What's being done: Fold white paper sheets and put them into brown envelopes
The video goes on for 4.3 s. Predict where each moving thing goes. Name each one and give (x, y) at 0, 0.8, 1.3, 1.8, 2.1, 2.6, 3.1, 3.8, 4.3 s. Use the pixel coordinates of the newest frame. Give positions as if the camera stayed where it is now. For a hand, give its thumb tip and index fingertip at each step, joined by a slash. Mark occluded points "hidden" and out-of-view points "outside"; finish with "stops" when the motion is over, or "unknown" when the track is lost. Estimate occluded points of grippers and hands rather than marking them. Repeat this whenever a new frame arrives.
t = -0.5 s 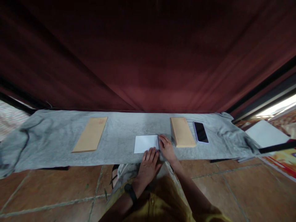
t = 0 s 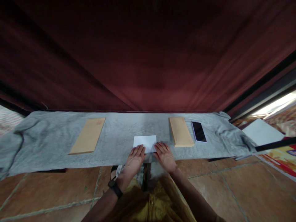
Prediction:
folded white paper: (145, 144) (149, 138) (148, 140) (148, 142) stops
left hand: (142, 156)/(146, 149) (141, 147)/(144, 136) (146, 153)/(146, 153) (139, 149)/(138, 151) (137, 148)/(138, 148) (136, 147)/(135, 144) (148, 160)/(147, 151) (150, 159)/(146, 149) (150, 162)/(150, 152)
right hand: (155, 154)/(153, 147) (155, 145)/(152, 143) (149, 151)/(148, 151) (162, 148)/(161, 148) (157, 155)/(155, 147) (148, 159)/(146, 151) (150, 160)/(147, 151) (155, 158)/(153, 150) (144, 155)/(140, 149)

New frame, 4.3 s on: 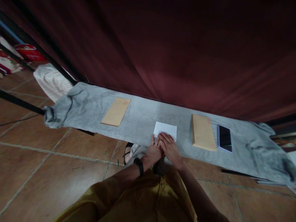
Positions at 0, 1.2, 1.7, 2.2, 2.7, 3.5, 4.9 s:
left hand: (164, 150)/(166, 141) (165, 152)/(164, 142) (162, 150)/(163, 139) (157, 143)/(158, 136) (158, 130)/(157, 129) (160, 136)/(158, 136) (160, 139)/(161, 133)
right hand: (162, 143)/(158, 136) (156, 129)/(155, 124) (168, 145)/(169, 136) (173, 148)/(173, 139) (175, 140)/(177, 136) (177, 138)/(175, 140) (177, 137)/(178, 131)

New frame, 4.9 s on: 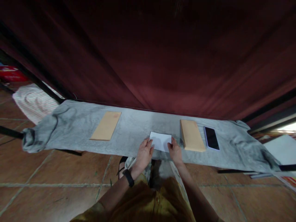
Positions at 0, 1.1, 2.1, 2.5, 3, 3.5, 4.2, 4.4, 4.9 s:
left hand: (153, 148)/(154, 141) (155, 158)/(159, 148) (154, 158)/(156, 149) (152, 158)/(156, 149) (150, 159)/(155, 149) (150, 159)/(154, 150) (153, 156)/(154, 147) stops
right hand: (169, 143)/(169, 138) (161, 156)/(159, 147) (160, 157)/(159, 149) (166, 158)/(166, 148) (153, 147)/(151, 142) (149, 141)/(147, 136) (156, 152)/(154, 144) (160, 155)/(158, 147) (167, 156)/(166, 147)

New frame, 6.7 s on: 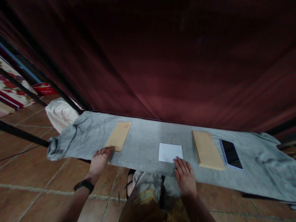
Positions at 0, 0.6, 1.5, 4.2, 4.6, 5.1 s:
brown envelope with red stamp mark: (118, 136) (134, 142) (134, 145) (135, 150) stops
left hand: (108, 154)/(113, 151) (146, 146)/(148, 143) (140, 140)/(140, 139) (145, 163)/(152, 142) (143, 162)/(150, 141) (141, 163)/(148, 141)
right hand: (176, 170)/(174, 160) (177, 171)/(175, 161) (178, 171)/(175, 160) (149, 150)/(149, 148) (149, 147)/(147, 147) (149, 147)/(146, 149)

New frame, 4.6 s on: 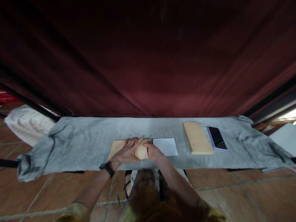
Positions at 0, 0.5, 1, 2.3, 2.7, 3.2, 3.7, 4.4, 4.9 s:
right hand: (142, 145)/(140, 146) (142, 145)/(140, 147) (145, 151)/(144, 150) (149, 165)/(146, 153) (150, 165)/(147, 154) (174, 151)/(173, 144) (152, 161)/(149, 154) (173, 152)/(173, 144) (166, 153)/(165, 144)

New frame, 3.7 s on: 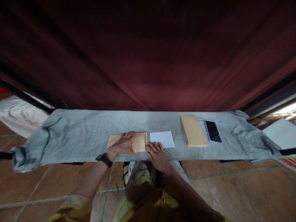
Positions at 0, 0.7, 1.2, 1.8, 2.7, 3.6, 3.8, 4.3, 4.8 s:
left hand: (132, 154)/(139, 134) (132, 153)/(139, 133) (133, 153)/(139, 134) (153, 162)/(155, 149) (157, 166)/(156, 152) (157, 164)/(156, 154) (157, 163)/(156, 152) (160, 161)/(158, 150) (164, 160)/(164, 149)
right hand: (148, 154)/(146, 147) (169, 145)/(169, 138) (162, 146)/(162, 137) (160, 157)/(158, 148) (157, 151)/(154, 144) (150, 145)/(149, 139) (155, 153)/(153, 145) (172, 156)/(169, 147) (169, 156)/(168, 148)

